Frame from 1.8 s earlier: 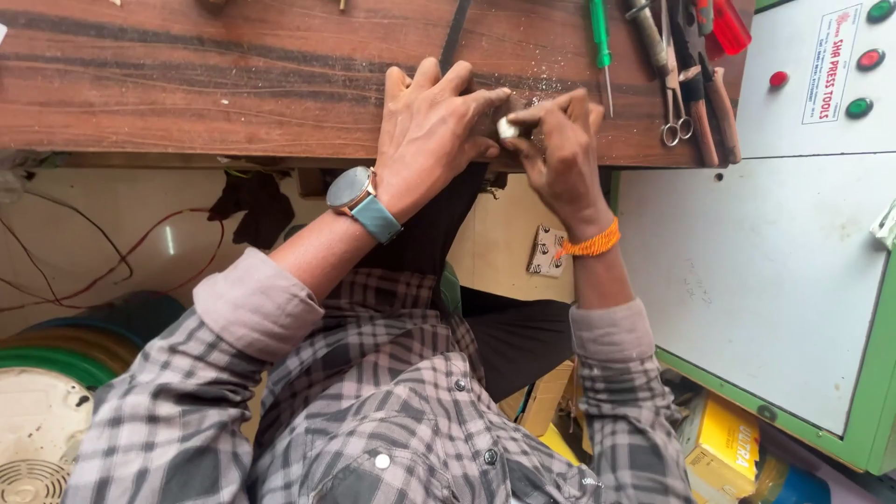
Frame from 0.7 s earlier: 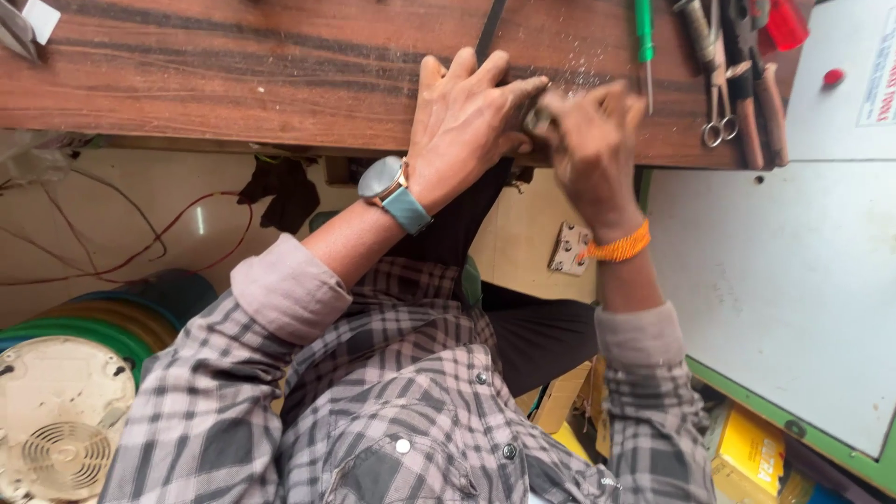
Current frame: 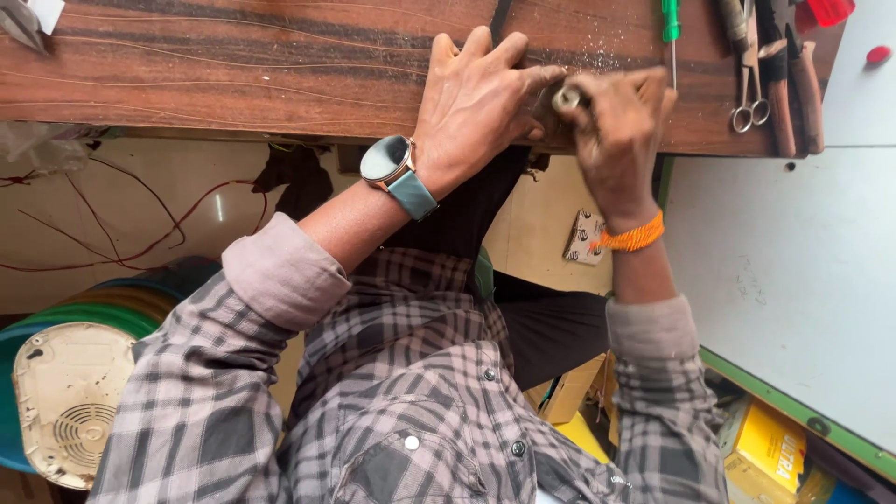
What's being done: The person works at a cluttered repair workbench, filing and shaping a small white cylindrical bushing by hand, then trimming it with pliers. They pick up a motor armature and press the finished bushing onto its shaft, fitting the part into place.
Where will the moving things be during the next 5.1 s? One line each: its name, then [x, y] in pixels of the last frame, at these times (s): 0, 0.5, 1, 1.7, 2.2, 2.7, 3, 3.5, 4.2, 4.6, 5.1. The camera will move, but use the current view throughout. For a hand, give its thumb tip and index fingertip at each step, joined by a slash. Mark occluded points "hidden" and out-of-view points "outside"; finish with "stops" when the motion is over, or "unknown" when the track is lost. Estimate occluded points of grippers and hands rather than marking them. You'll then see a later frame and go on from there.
small white cylindrical bushing: [567, 99] [580, 94] [585, 106] [614, 99] [607, 105] [610, 101] [602, 98] [600, 84] [599, 104] [601, 116] [615, 85]
small brown sanding block: [550, 112] [561, 111] [571, 115] [601, 114] [596, 100] [599, 95] [586, 99] stops
left hand: [533, 124]/[556, 62] [542, 128]/[571, 56] [555, 133]/[580, 65] [583, 131]/[602, 62] [577, 116]/[591, 55] [584, 132]/[594, 52] [579, 135]/[577, 60] [583, 138]/[576, 63] [575, 140]/[570, 58] [583, 144]/[582, 61] [588, 147]/[593, 61]
right hand: [550, 110]/[565, 89] [569, 101]/[585, 80] [582, 107]/[599, 88] [606, 105]/[627, 76] [604, 102]/[623, 71] [599, 108]/[623, 87] [589, 100]/[617, 75] [600, 98]/[621, 58] [587, 111]/[607, 82] [604, 113]/[613, 92] [615, 110]/[627, 81]

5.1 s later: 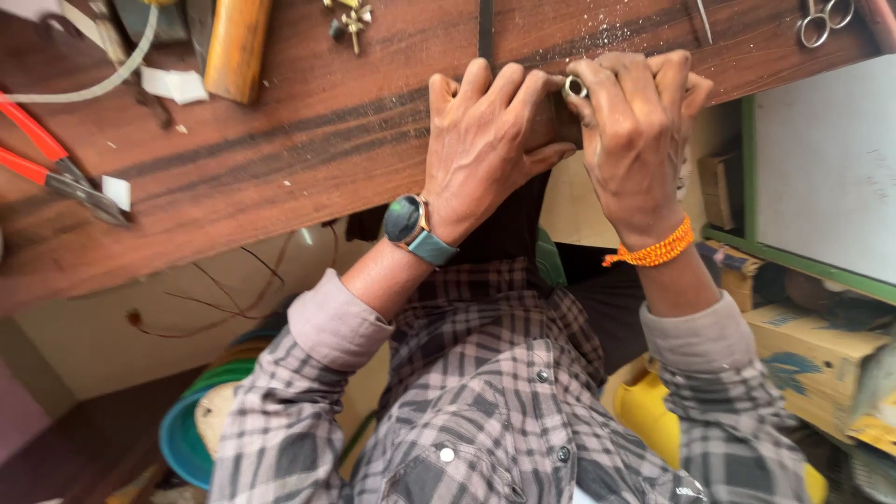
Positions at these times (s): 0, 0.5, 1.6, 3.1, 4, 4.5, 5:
small white cylindrical bushing: [575, 88] [569, 126] [553, 116] [553, 109] [538, 76] stops
small brown sanding block: [557, 112] [549, 124] [532, 103] [543, 95] [525, 108] stops
left hand: [568, 149]/[546, 77] [557, 161]/[544, 89] [532, 136]/[528, 66] [537, 141]/[528, 64] [523, 138]/[516, 67] [527, 137]/[518, 70] [533, 131]/[520, 59]
right hand: [584, 110]/[585, 84] [571, 128]/[581, 108] [547, 125]/[558, 103] [548, 104]/[566, 82] [536, 101]/[548, 77] [542, 95]/[551, 74] [548, 102]/[554, 76]

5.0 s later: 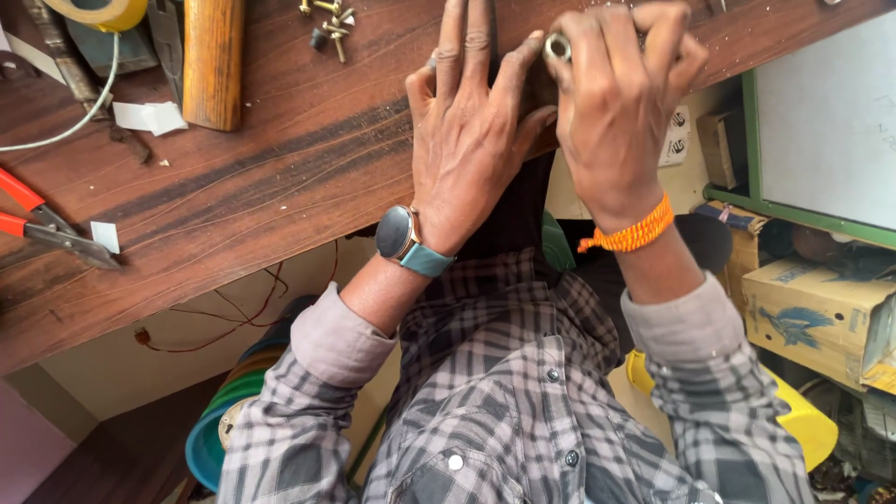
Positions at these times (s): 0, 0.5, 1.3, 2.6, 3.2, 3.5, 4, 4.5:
small white cylindrical bushing: [557, 46] [558, 36] [553, 36] [618, 191] [550, 189] [568, 203] [639, 209] [636, 197]
left hand: [546, 109]/[529, 30] [547, 110]/[531, 30] [552, 102]/[523, 28] [618, 213]/[623, 174] [549, 191]/[557, 181] [568, 203]/[567, 197] [594, 206]/[600, 196] [523, 107]/[536, 57]
right hand: [563, 77]/[569, 47] [563, 69]/[571, 44] [566, 54]/[570, 25] [639, 200]/[616, 166] [623, 210]/[600, 199] [633, 231]/[615, 196] [666, 219]/[624, 193] [660, 204]/[632, 175]

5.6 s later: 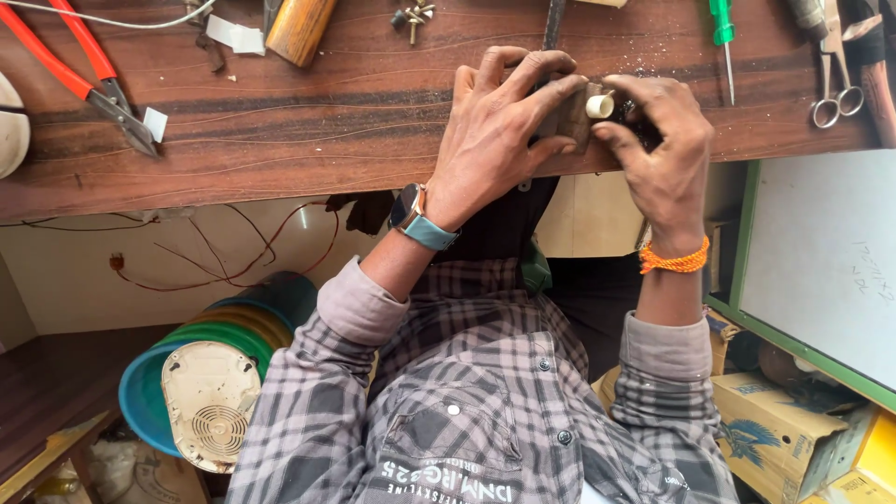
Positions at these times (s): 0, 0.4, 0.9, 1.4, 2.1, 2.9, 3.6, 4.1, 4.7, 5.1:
right hand: [590, 122]/[615, 74] [593, 119]/[610, 81] [589, 118]/[608, 97] [601, 122]/[613, 106] [589, 122]/[609, 105] [593, 123]/[602, 92] [598, 106]/[606, 79] [605, 117]/[615, 88] [615, 112]/[613, 92] [614, 110]/[610, 86]

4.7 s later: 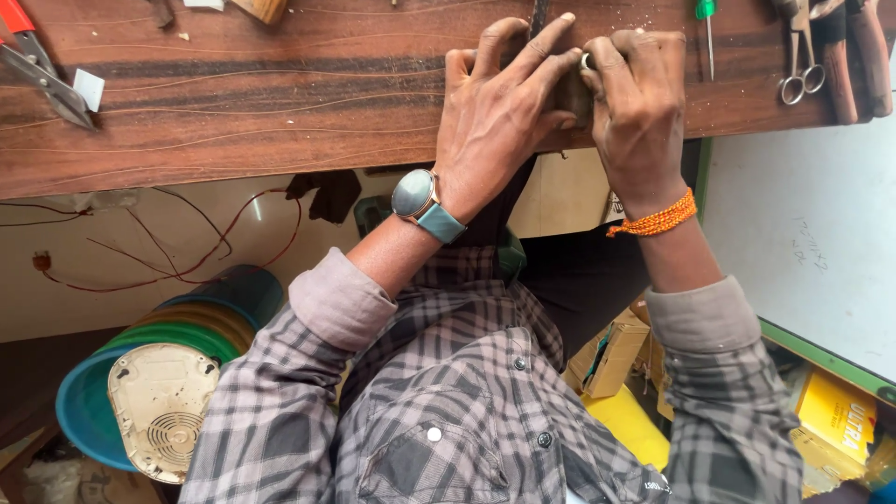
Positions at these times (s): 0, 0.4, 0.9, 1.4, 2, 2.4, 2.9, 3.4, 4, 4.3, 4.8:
small white cylindrical bushing: [588, 62] [585, 93] [594, 58] [596, 47] [595, 55] [583, 92] [586, 86] [591, 63] [587, 89] [585, 92] [584, 81]

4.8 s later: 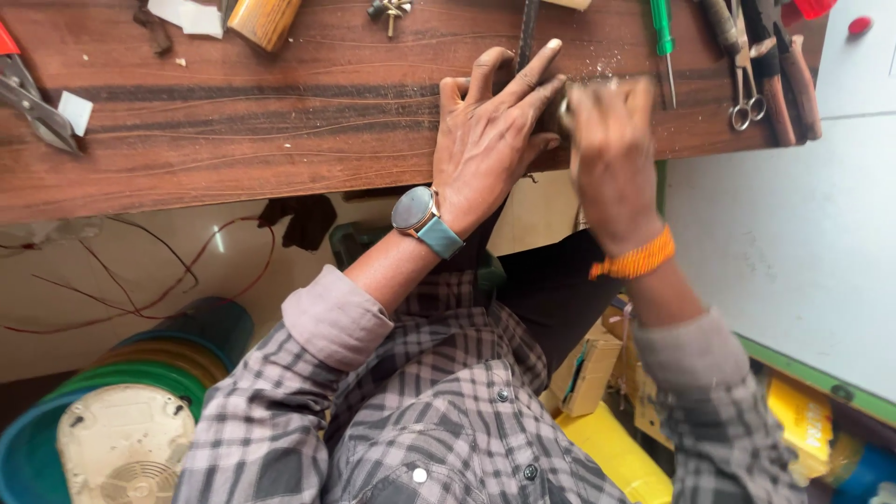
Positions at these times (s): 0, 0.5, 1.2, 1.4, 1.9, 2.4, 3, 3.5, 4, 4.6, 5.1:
small white cylindrical bushing: [566, 108] [577, 80] [577, 122] [579, 111] [582, 91] [582, 78] [655, 143] [610, 199] [558, 216] [555, 257] [541, 250]
small brown sanding block: [553, 115] [563, 117] [566, 114] [563, 114] [569, 116] [571, 111] [557, 101] [501, 19] stops
dark hacksaw blade: [526, 39] [526, 39] [526, 39] [526, 39] [526, 39] [526, 39] [517, 45] [562, 112] stops
left hand: [546, 143]/[554, 76] [553, 142]/[557, 74] [561, 133]/[560, 69] [561, 133]/[562, 71] [550, 124]/[560, 69] [561, 130]/[562, 61] [538, 146]/[546, 64] [546, 178]/[570, 124] [559, 224]/[560, 194] [552, 270]/[560, 244] [554, 263]/[554, 246]
right hand: [576, 102]/[580, 87] [591, 101]/[589, 78] [600, 116]/[596, 94] [603, 108]/[602, 97] [601, 108]/[596, 91] [598, 100]/[597, 83] [673, 149]/[645, 133] [628, 210]/[595, 191] [578, 242]/[549, 236] [571, 270]/[552, 250] [555, 255]/[543, 241]

